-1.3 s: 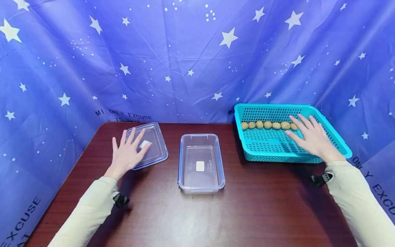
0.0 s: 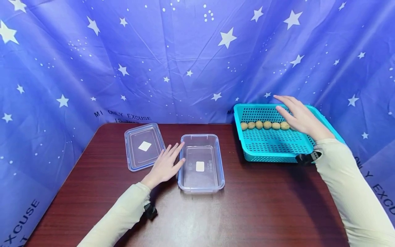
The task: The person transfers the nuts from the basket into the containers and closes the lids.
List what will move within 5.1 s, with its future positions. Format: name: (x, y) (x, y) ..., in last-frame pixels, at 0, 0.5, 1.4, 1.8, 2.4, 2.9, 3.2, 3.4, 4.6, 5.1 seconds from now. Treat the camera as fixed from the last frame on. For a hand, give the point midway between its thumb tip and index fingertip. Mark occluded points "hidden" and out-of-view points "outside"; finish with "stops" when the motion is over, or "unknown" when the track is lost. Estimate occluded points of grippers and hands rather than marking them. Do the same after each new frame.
right hand: (279, 101) (272, 98) (258, 105) (251, 113) (249, 122) (246, 124) (247, 126) (248, 126) (246, 122) (250, 118)

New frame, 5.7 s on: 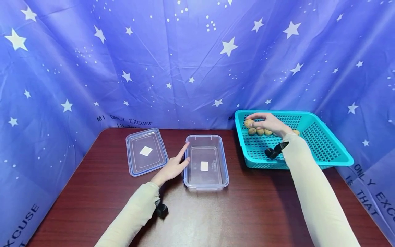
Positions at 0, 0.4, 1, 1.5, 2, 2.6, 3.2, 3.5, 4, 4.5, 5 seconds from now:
walnut: (249, 123) (249, 125) (241, 127) (231, 131) (217, 134) (202, 139) (195, 144) (195, 147) (192, 151) (201, 152) (201, 152)
right hand: (252, 121) (251, 122) (243, 125) (232, 129) (219, 131) (205, 137) (198, 142) (198, 146) (197, 149) (199, 146) (203, 143)

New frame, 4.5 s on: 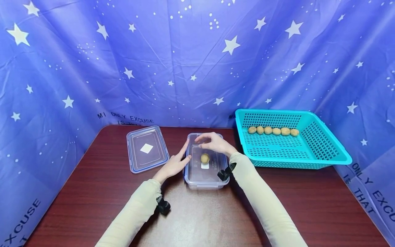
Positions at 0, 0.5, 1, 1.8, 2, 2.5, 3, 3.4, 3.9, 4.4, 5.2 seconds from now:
right hand: (200, 144) (204, 141) (207, 141) (225, 131) (229, 130) (241, 127) (249, 123) (253, 121) (254, 121) (256, 125) (253, 131)

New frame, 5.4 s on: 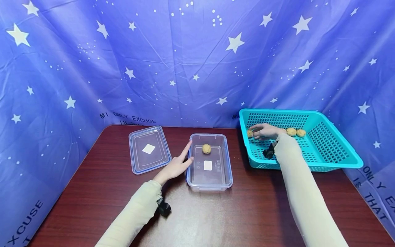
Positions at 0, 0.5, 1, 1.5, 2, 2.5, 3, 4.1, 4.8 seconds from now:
walnut: (250, 134) (251, 137) (251, 130) (251, 127) (252, 125) (250, 127) (239, 130) (216, 149) (219, 162)
right hand: (254, 133) (254, 137) (255, 129) (256, 126) (257, 124) (255, 124) (243, 129) (219, 148) (224, 146)

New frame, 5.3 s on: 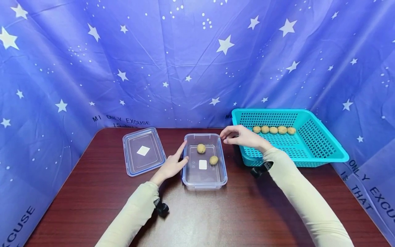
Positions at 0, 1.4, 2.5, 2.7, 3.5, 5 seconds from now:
right hand: (225, 140) (257, 128) (260, 126) (261, 127) (259, 129) (254, 128)

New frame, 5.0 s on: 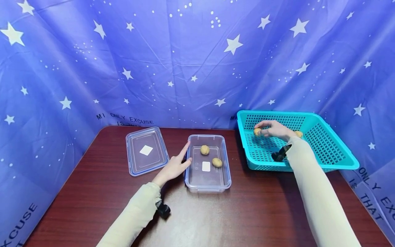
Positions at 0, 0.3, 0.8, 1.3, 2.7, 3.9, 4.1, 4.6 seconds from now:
walnut: (257, 132) (255, 129) (252, 125) (248, 127) (232, 144) (216, 165) (217, 165) (199, 165)
right hand: (260, 131) (259, 128) (255, 123) (251, 126) (234, 144) (218, 166) (219, 165) (225, 155)

